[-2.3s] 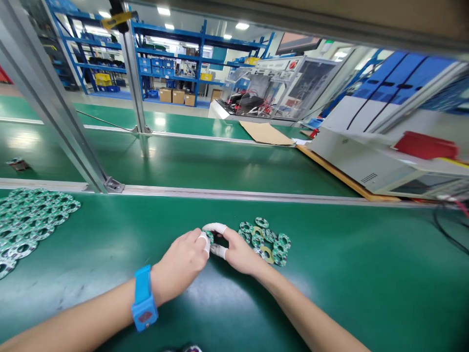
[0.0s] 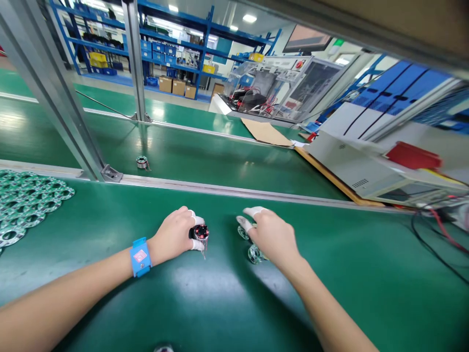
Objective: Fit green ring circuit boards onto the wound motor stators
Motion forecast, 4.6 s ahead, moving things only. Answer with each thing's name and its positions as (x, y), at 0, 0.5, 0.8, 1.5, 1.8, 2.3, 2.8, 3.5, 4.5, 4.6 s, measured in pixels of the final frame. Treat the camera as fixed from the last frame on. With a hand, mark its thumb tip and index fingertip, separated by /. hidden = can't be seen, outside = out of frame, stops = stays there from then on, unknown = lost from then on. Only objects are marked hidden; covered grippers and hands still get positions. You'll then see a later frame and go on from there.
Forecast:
black wound motor stator: (199, 233) (199, 230) (198, 227) (197, 231) (195, 231) (194, 230) (193, 230) (201, 232) (189, 236) (187, 237)
green ring circuit board: (243, 231) (214, 224) (211, 221) (192, 227) (189, 226) (184, 222) (187, 227) (196, 226) (181, 232) (179, 233)
left hand: (202, 246)/(201, 234) (210, 226)/(208, 234) (212, 228)/(207, 226) (205, 241)/(193, 233) (204, 243)/(192, 233) (205, 243)/(192, 233) (200, 243)/(192, 233) (202, 241)/(198, 248) (210, 245)/(204, 236) (209, 244)/(204, 236)
right hand: (237, 221)/(238, 221) (220, 226)/(214, 216) (217, 228)/(218, 212) (205, 236)/(201, 221) (206, 233)/(203, 220) (206, 233)/(204, 220) (202, 234)/(199, 222) (206, 235)/(200, 222) (213, 228)/(210, 231) (213, 228)/(210, 233)

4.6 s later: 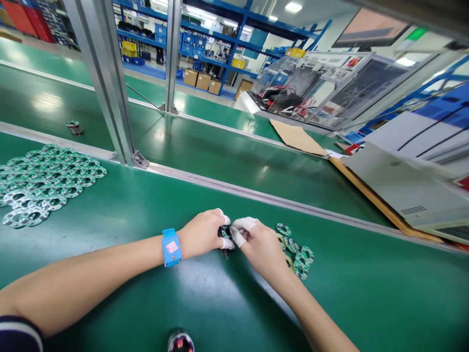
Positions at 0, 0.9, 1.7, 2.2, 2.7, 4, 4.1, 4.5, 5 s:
black wound motor stator: (226, 235) (187, 152) (66, 120) stops
black wound motor stator: (180, 342) (198, 328) (221, 236) (218, 234) (219, 233) (226, 230) (222, 231) stops
green ring circuit board: (226, 231) (187, 149) (64, 115) stops
green ring circuit board: hidden hidden hidden hidden hidden (253, 222) (255, 215) (232, 229) (227, 228)
left hand: (231, 244)/(226, 235) (190, 159)/(183, 142) (215, 250)/(233, 229) (214, 248)/(227, 237) (216, 247)/(227, 234) (233, 229)/(220, 233) (232, 240)/(213, 230) (226, 245)/(213, 230) (220, 245)/(209, 233)
right hand: (237, 229)/(233, 233) (203, 349)/outside (225, 246)/(219, 230) (226, 250)/(221, 252) (243, 248)/(234, 242) (236, 228)/(238, 213) (239, 223)/(241, 211) (227, 239)/(223, 224) (227, 237)/(223, 223)

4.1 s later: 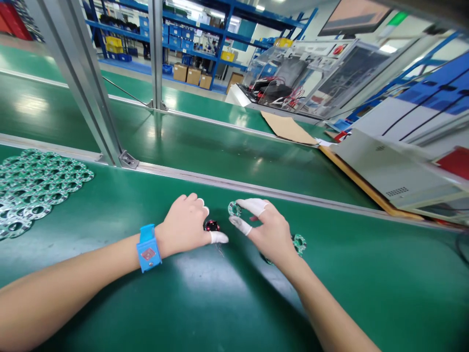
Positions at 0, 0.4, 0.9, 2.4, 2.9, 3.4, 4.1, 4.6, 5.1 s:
black wound motor stator: (212, 227) (207, 226) (207, 226) (229, 232) (191, 152) (157, 150) stops
green ring circuit board: (234, 208) (215, 224) (211, 223) (232, 230) (191, 149) (157, 145) stops
green ring circuit board: (277, 219) (277, 219) (277, 219) (277, 219) (277, 219) (277, 219) (277, 220) (239, 224) (240, 243)
left hand: (224, 235)/(205, 226) (219, 240)/(207, 226) (214, 240)/(203, 229) (214, 244)/(217, 238) (193, 157)/(184, 144) (222, 253)/(239, 218) (220, 250)/(238, 234) (232, 222)/(228, 235) (235, 259)/(224, 239)
right hand: (231, 217)/(232, 205) (220, 234)/(215, 219) (220, 232)/(215, 218) (245, 262)/(234, 240) unknown

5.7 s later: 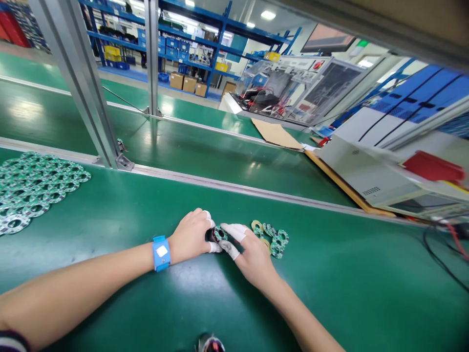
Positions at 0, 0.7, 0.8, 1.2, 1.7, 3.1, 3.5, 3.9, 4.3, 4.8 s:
black wound motor stator: (213, 235) (225, 240) (226, 239) (226, 238) hidden (78, 137) stops
black wound motor stator: (211, 344) (211, 344) (211, 344) (211, 344) (218, 286) (220, 236) (223, 236) (220, 235) stops
green ring circuit board: (220, 234) (227, 237) (227, 236) (228, 236) hidden (76, 132) stops
green ring circuit board: hidden (259, 227) (259, 227) (259, 227) (259, 227) (260, 224) (244, 227) (236, 231) (232, 232) (226, 233)
left hand: (223, 250)/(212, 235) (211, 239)/(218, 239) (215, 242)/(214, 249) (214, 245)/(215, 250) unknown
right hand: (225, 241)/(220, 226) (223, 244)/(218, 222) (223, 243)/(217, 226) (236, 252)/(227, 244) (222, 307)/(208, 288) (254, 223)/(258, 222) (249, 231)/(238, 213) (231, 238)/(233, 220) (229, 235)/(226, 224) (226, 238)/(222, 224)

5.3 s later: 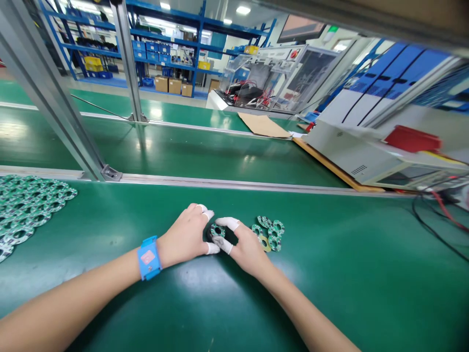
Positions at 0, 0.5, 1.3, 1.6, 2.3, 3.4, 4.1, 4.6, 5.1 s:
black wound motor stator: (213, 233) (224, 235) (222, 238) (216, 239) (219, 232) (226, 233) (218, 233) (145, 155) (133, 157)
green ring circuit board: (218, 231) (223, 231) (221, 234) (218, 235) (220, 230) (226, 230) (220, 231) (145, 152) (133, 154)
left hand: (217, 245)/(216, 225) (218, 241)/(211, 251) (215, 243)/(214, 248) (205, 234)/(219, 236) (210, 237)/(217, 230) (217, 243)/(210, 254) (221, 253)/(223, 222) (156, 153)/(147, 148) (206, 242)/(224, 231)
right hand: (216, 236)/(214, 223) (224, 239)/(216, 223) (225, 243)/(217, 223) (222, 242)/(215, 224) (220, 240)/(215, 225) (225, 243)/(217, 225) (216, 342)/outside (217, 256)/(209, 241) (220, 249)/(209, 252)

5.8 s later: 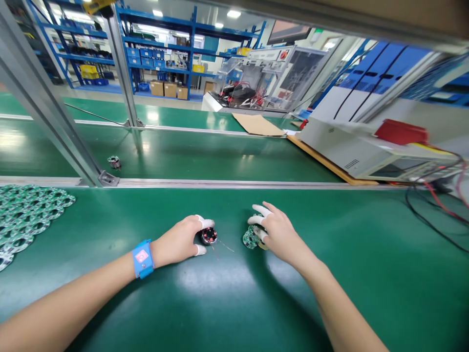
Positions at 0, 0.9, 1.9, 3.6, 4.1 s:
green ring circuit board: (254, 231) (232, 217) (210, 232) hidden hidden
left hand: (202, 249)/(214, 225) (220, 251)/(208, 229) (212, 244)/(204, 236) unknown
right hand: (263, 228)/(249, 223) (227, 228)/(227, 215) (214, 240)/(208, 222) unknown

